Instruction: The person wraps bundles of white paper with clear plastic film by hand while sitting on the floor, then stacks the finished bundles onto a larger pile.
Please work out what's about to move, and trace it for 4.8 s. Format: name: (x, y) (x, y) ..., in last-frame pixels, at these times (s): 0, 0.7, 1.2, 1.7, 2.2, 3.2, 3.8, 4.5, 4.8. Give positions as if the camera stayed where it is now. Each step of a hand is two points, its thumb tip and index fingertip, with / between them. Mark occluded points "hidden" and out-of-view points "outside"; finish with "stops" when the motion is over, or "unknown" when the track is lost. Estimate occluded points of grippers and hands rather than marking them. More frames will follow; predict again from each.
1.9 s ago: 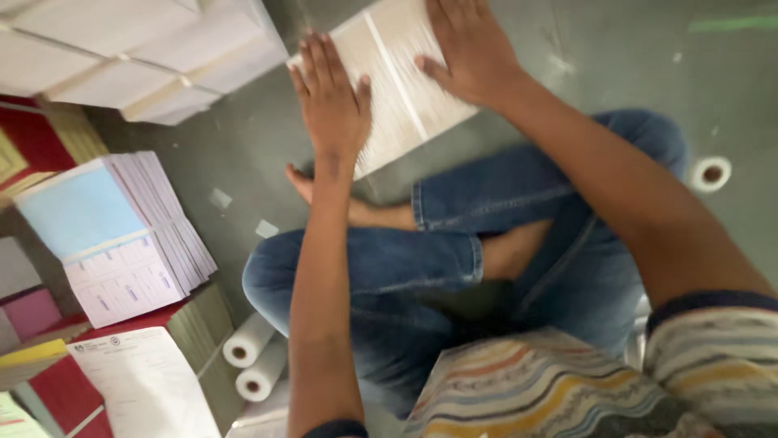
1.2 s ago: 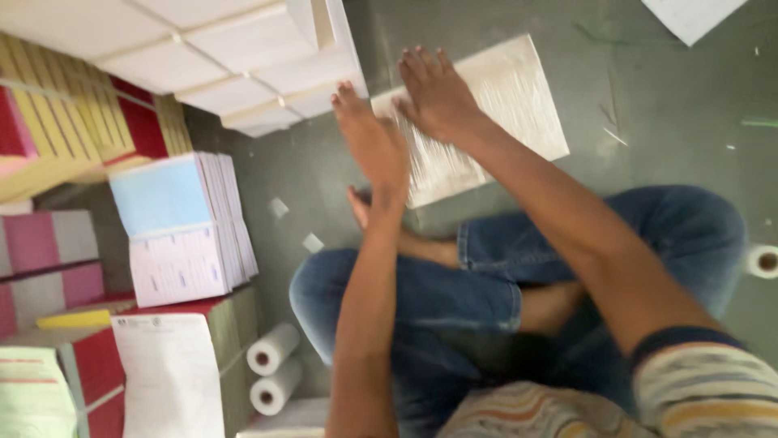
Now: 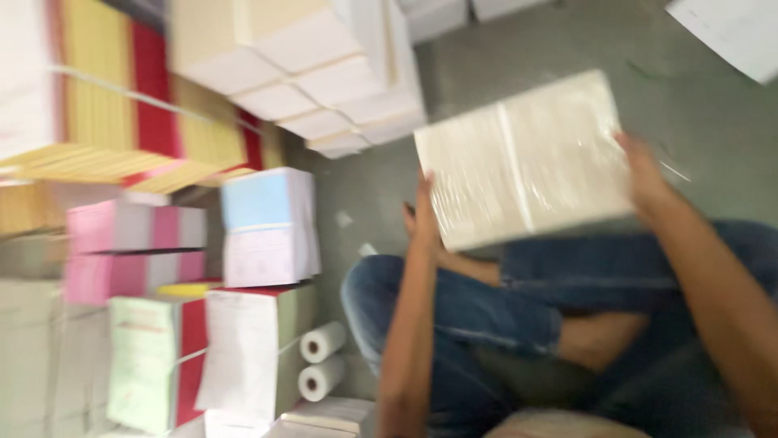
plastic-wrapped paper bundle: (523, 161) outside outside outside outside outside outside hidden hidden
white paper bundle with tan cover and strap: (261, 43) (261, 43) (261, 43) (261, 43) (261, 43) (261, 43) (261, 43) (261, 43) (314, 10)
right hand: (620, 139)/(598, 139) (395, 370)/(367, 337) outside outside outside outside (626, 359)/(623, 319) (742, 364)/outside (727, 358)/(777, 319)

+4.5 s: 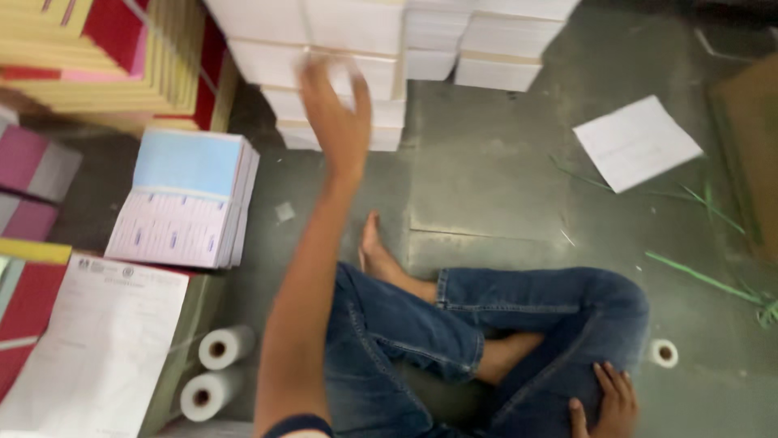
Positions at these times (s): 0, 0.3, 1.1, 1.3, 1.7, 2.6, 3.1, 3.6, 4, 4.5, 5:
white paper bundle with tan cover and strap: (310, 22) (313, 27) (327, 67) (308, 77) (397, 149) (481, 229) (488, 232) (492, 233) (497, 230) (504, 229) (495, 234)
left hand: (352, 77)/(332, 62) outside (283, 84)/(265, 90) (290, 112)/(280, 115) (355, 160)/(354, 136) (449, 278)/(420, 201) (451, 273)/(425, 202) (393, 240)/(380, 201) (456, 246)/(426, 179) (491, 264)/(500, 194) (506, 264)/(507, 205)
right hand: (567, 397)/(596, 368) (555, 393)/(583, 364) (370, 28)/(367, 54) (361, 31)/(349, 44) (431, 175)/(444, 134) (494, 276)/(504, 238) (497, 282)/(503, 249) (509, 268)/(533, 206) (482, 260)/(485, 196) (551, 263)/(563, 206) (530, 270)/(594, 221)

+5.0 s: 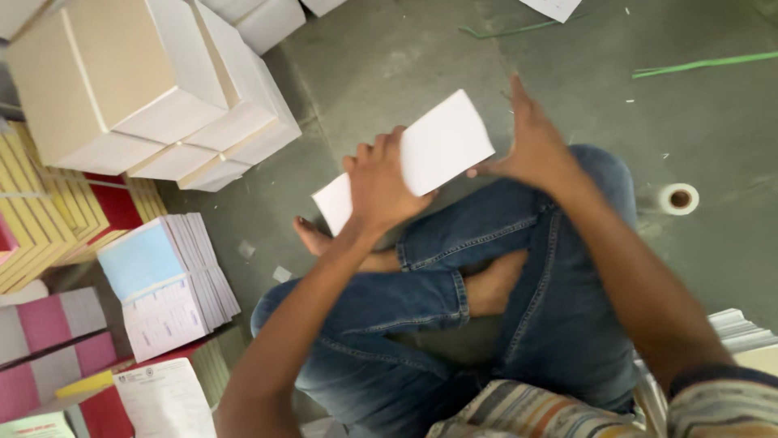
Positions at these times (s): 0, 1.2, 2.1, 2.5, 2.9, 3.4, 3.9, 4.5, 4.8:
white paper bundle with tan cover and strap: (407, 164) (384, 188) (365, 190) stops
roll of clear plastic film: (677, 200) (677, 200) (677, 200) (721, 209) (497, 282) (465, 310) (446, 315) stops
left hand: (431, 192)/(399, 129) (364, 239)/(342, 194) (238, 257)/(248, 199) (297, 251)/(282, 216) (432, 313)/(432, 264) (451, 313)/(439, 270) (423, 294)/(421, 289) (424, 280)/(422, 277) (403, 285)/(403, 293)
right hand: (471, 177)/(519, 76) (423, 217)/(441, 139) (567, 228)/(610, 161) (681, 203)/(738, 194) (501, 296)/(492, 295) (468, 344)/(495, 269) (461, 343)/(468, 296) (453, 332)/(432, 306) (460, 338)/(442, 304)

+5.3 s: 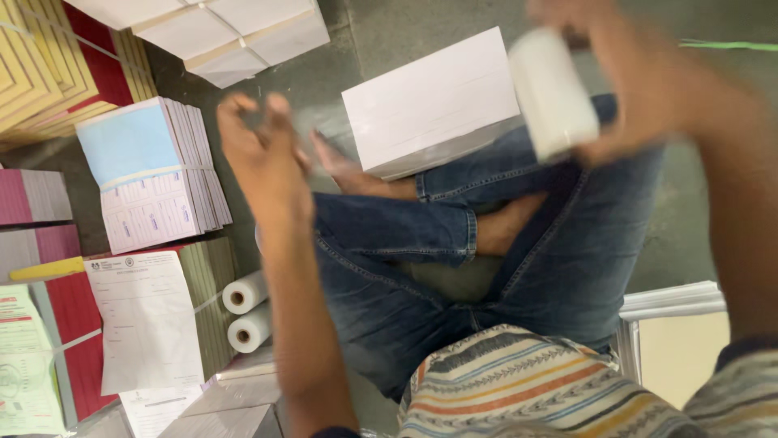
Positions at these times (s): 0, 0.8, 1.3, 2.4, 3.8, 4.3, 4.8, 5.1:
white paper bundle with tan cover and strap: (430, 103) (430, 103) (430, 103) (430, 103) (430, 103) (430, 103) (454, 104) (452, 106)
roll of clear plastic film: (553, 95) (541, 100) (494, 182) hidden (355, 42) (407, 27) (566, 74) (528, 160)
left hand: (280, 104)/(260, 110) (339, 177)/(343, 168) (416, 167)/(367, 160) (441, 173)/(376, 163) (350, 49)/(370, 53) (449, 94)/(378, 2) (455, 150)/(425, 42) (457, 147)/(421, 55)
right hand: (570, 140)/(556, 39) (540, 100)/(513, 66) (506, 174)/(511, 134) (396, 168)/(414, 167) (392, 64)/(392, 9) (396, 34)/(370, 7) (562, 79)/(537, 44) (523, 157)/(529, 113)

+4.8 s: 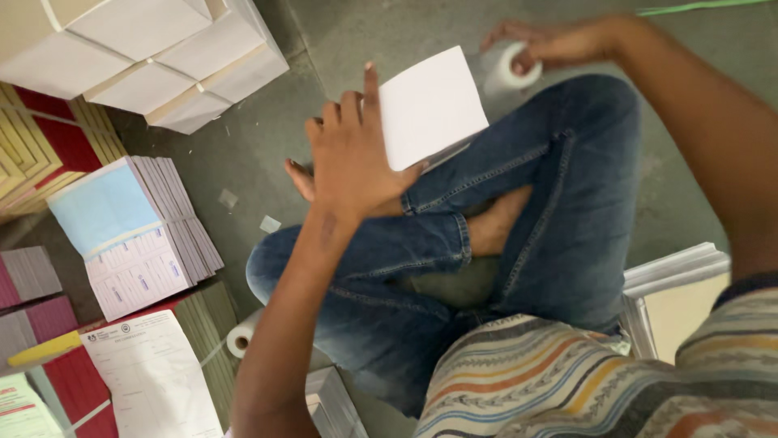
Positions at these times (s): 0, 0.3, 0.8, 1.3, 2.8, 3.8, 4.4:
white paper bundle with tan cover and strap: (407, 122) (407, 123) (398, 119) (398, 119) (431, 175) (429, 186) (433, 197)
roll of clear plastic film: (513, 68) (493, 158) (459, 167) (440, 187) (434, 202) (511, 166) (514, 172)
left hand: (419, 165)/(365, 70) (420, 162)/(365, 82) (451, 185)/(409, 171) (450, 192)/(425, 175) (468, 237)/(405, 163) (430, 216)/(358, 200) (368, 211)/(330, 205)
right hand: (511, 73)/(482, 42) (489, 155)/(489, 109) (460, 163)/(460, 142) (455, 217)/(452, 121) (474, 283)/(469, 251) (518, 182)/(449, 113) (454, 170)/(436, 105)

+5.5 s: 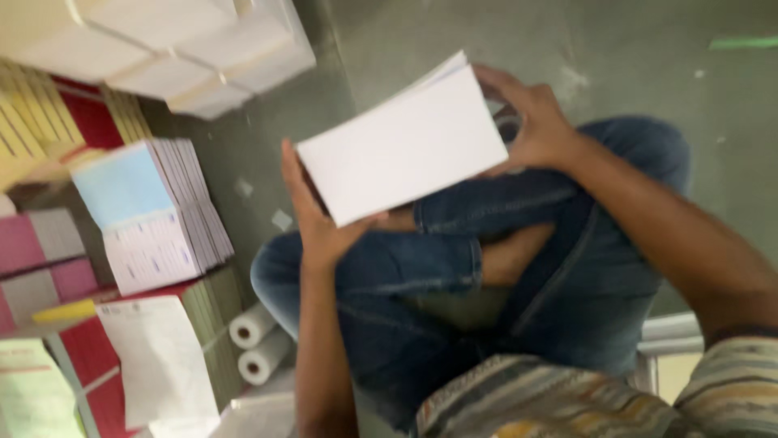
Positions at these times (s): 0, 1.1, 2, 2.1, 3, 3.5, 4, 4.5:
white paper bundle with tan cover and strap: (401, 142) (398, 166) (392, 190) (392, 190) (415, 155) (419, 167) stops
roll of clear plastic film: (502, 119) (500, 144) (405, 109) (393, 111) (324, 215) (405, 221) (402, 232) (488, 215)
left hand: (389, 215)/(286, 146) (456, 206)/(428, 110) (376, 104)/(374, 99) (400, 108)/(406, 120) (330, 223)/(326, 179) (407, 224)/(371, 188) (382, 249)/(328, 221) (486, 195)/(441, 111)
right hand: (477, 176)/(472, 68) (502, 149)/(491, 134) (411, 97)/(406, 105) (411, 88)/(404, 96) (402, 213)/(379, 128) (434, 239)/(454, 208) (403, 232)/(407, 214) (483, 221)/(498, 184)

